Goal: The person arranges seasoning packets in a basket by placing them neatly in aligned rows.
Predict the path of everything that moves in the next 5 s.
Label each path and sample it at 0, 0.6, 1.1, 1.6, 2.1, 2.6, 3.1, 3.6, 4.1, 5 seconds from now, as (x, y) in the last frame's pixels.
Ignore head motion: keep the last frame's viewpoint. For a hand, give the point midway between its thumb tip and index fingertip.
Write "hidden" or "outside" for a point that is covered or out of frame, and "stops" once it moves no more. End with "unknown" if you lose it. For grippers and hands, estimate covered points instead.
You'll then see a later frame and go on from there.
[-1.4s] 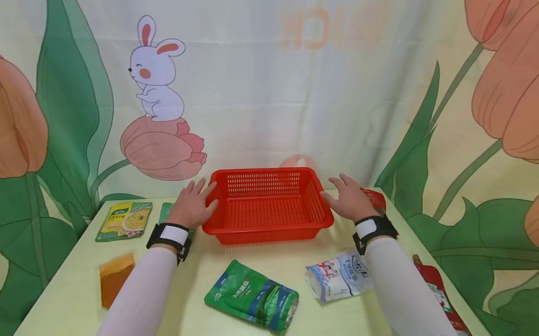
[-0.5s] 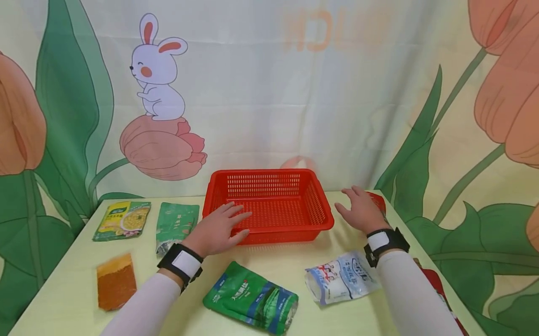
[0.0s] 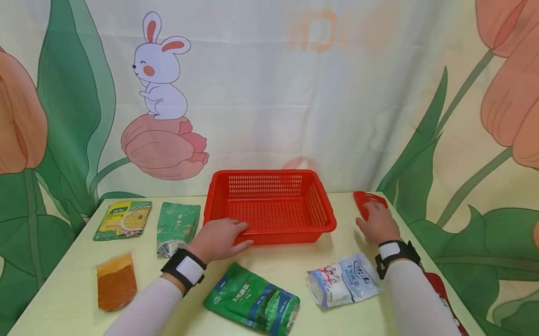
red dried chili pouch: (371, 204) (372, 208) (372, 207) (372, 207) (372, 206) (372, 201) (351, 188) (323, 193) (295, 209) (282, 218)
left hand: (247, 229) (241, 232) (240, 232) (240, 232) (241, 232) (241, 231) (246, 231) (275, 233) (289, 224) (289, 225)
right hand: (345, 207) (357, 215) (358, 215) (358, 218) (360, 218) (360, 212) (343, 200) (321, 206) (297, 226) (286, 241)

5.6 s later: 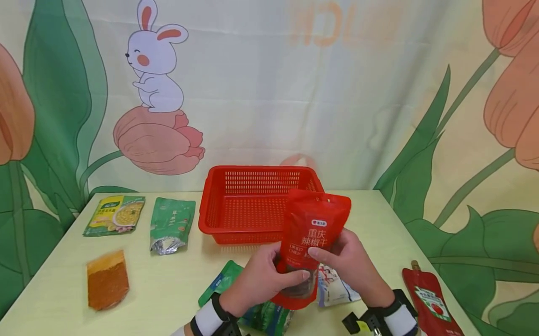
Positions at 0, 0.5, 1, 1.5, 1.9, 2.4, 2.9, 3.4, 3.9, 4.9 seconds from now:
red dried chili pouch: (308, 243) (312, 256) (305, 244) (322, 179) (319, 170) (312, 178) (308, 185) (305, 183) (304, 183) (303, 187)
left hand: (297, 246) (297, 260) (289, 249) (255, 226) (244, 230) (241, 227) stops
right hand: (300, 226) (304, 230) (300, 217) (313, 172) (313, 162) (307, 172) (302, 179) (296, 184) (294, 183) (294, 203)

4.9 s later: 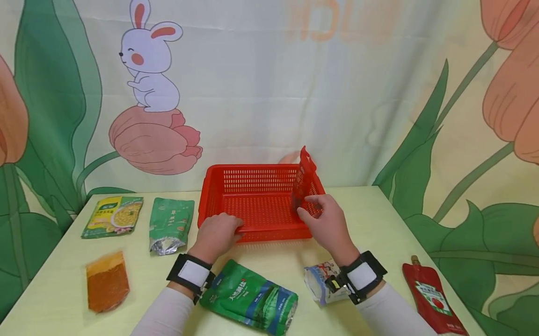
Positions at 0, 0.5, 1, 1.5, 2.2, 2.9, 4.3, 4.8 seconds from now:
white and blue salt pouch: (324, 282) (324, 282) (328, 282) (329, 281) (328, 280) (331, 260) (333, 251) (315, 236)
left hand: (241, 225) (241, 226) (241, 226) (240, 226) (240, 229) (256, 227) (301, 257) (288, 242)
right hand: (293, 200) (291, 249) (309, 269) (310, 272) (312, 270) (309, 254) (298, 266) (301, 238)

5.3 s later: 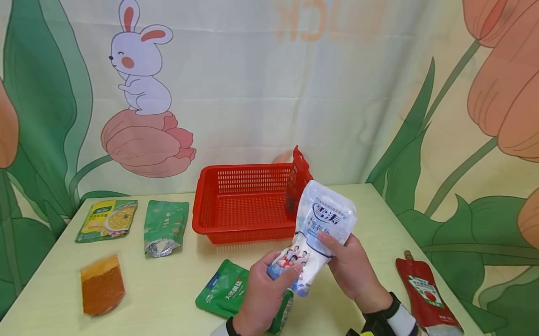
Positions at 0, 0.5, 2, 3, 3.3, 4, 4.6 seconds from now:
white and blue salt pouch: (314, 237) (316, 238) (258, 179) (259, 189) (259, 191) (263, 192) (274, 188)
left hand: (289, 246) (288, 249) (241, 226) stops
right hand: (309, 218) (301, 221) (259, 168) (255, 181) (255, 187) (259, 190) (265, 190)

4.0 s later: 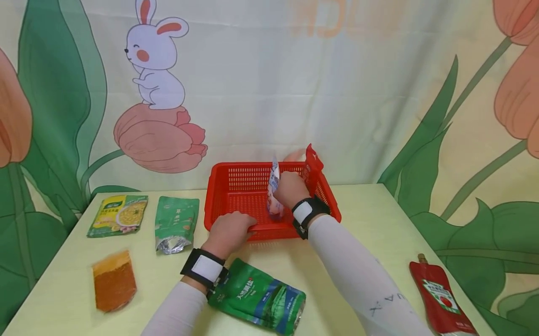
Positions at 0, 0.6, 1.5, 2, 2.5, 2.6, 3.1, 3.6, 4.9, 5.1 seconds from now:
white and blue salt pouch: (274, 190) (285, 187) (290, 190) (301, 190) stops
green salt pouch with blue stripe: (258, 296) (258, 296) (258, 296) (258, 296) (258, 296) (258, 296) (258, 296) (262, 297) (285, 287) (287, 282)
left hand: (252, 224) (252, 224) (252, 224) (252, 225) (253, 226) (256, 224) (263, 253) (232, 262) (272, 253) (276, 254)
right hand: (269, 188) (276, 188) (286, 202) (292, 227) stops

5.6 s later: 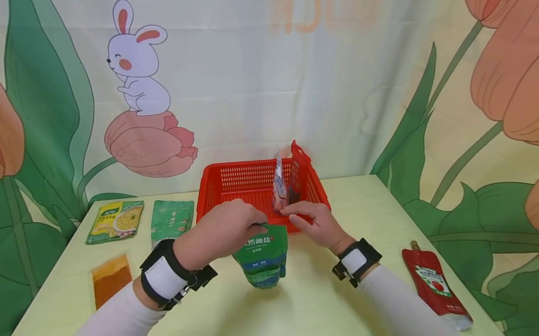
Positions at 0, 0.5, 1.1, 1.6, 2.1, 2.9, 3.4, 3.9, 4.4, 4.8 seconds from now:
green salt pouch with blue stripe: (262, 256) (265, 244) (268, 236) (276, 207) (267, 202) (260, 198) (261, 185) (259, 186) (264, 187) (267, 186)
left hand: (262, 228) (264, 218) (267, 202) (272, 211) (267, 207) (259, 196) (257, 178) (255, 178) (261, 185) (265, 188)
right hand: (276, 212) (253, 241) (254, 234) (266, 226) (263, 228) (276, 214) (286, 219) stops

